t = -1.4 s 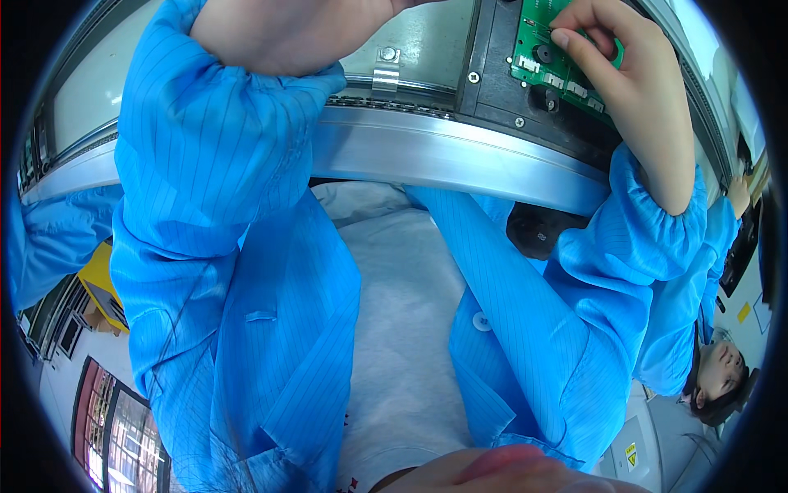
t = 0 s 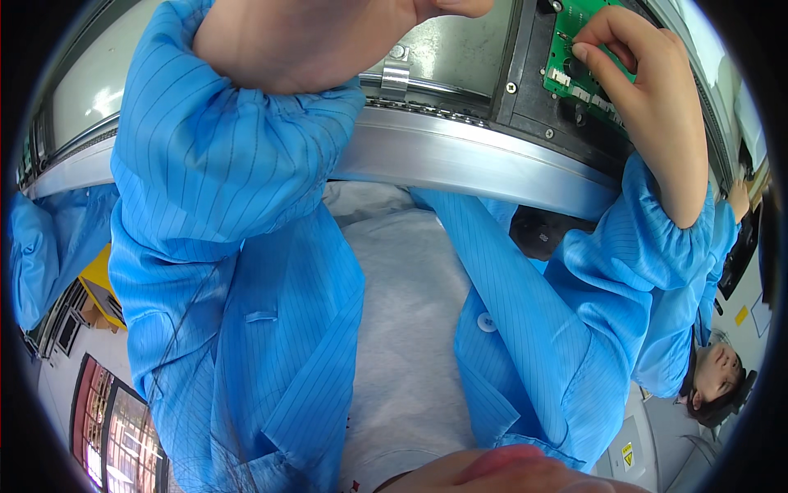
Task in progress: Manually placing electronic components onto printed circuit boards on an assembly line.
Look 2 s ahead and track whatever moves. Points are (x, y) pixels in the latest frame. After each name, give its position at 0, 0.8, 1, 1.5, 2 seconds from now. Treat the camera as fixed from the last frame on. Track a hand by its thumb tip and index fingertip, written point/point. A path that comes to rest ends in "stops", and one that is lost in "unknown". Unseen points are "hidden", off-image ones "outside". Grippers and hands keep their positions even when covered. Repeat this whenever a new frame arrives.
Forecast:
small metal electronic component: (570, 42) (571, 39) (574, 42) (585, 54) (585, 54)
right hand: (583, 53)/(597, 55) (593, 54)/(604, 55) (590, 46)/(599, 45) (647, 76)/(650, 76) (630, 89)/(639, 91)

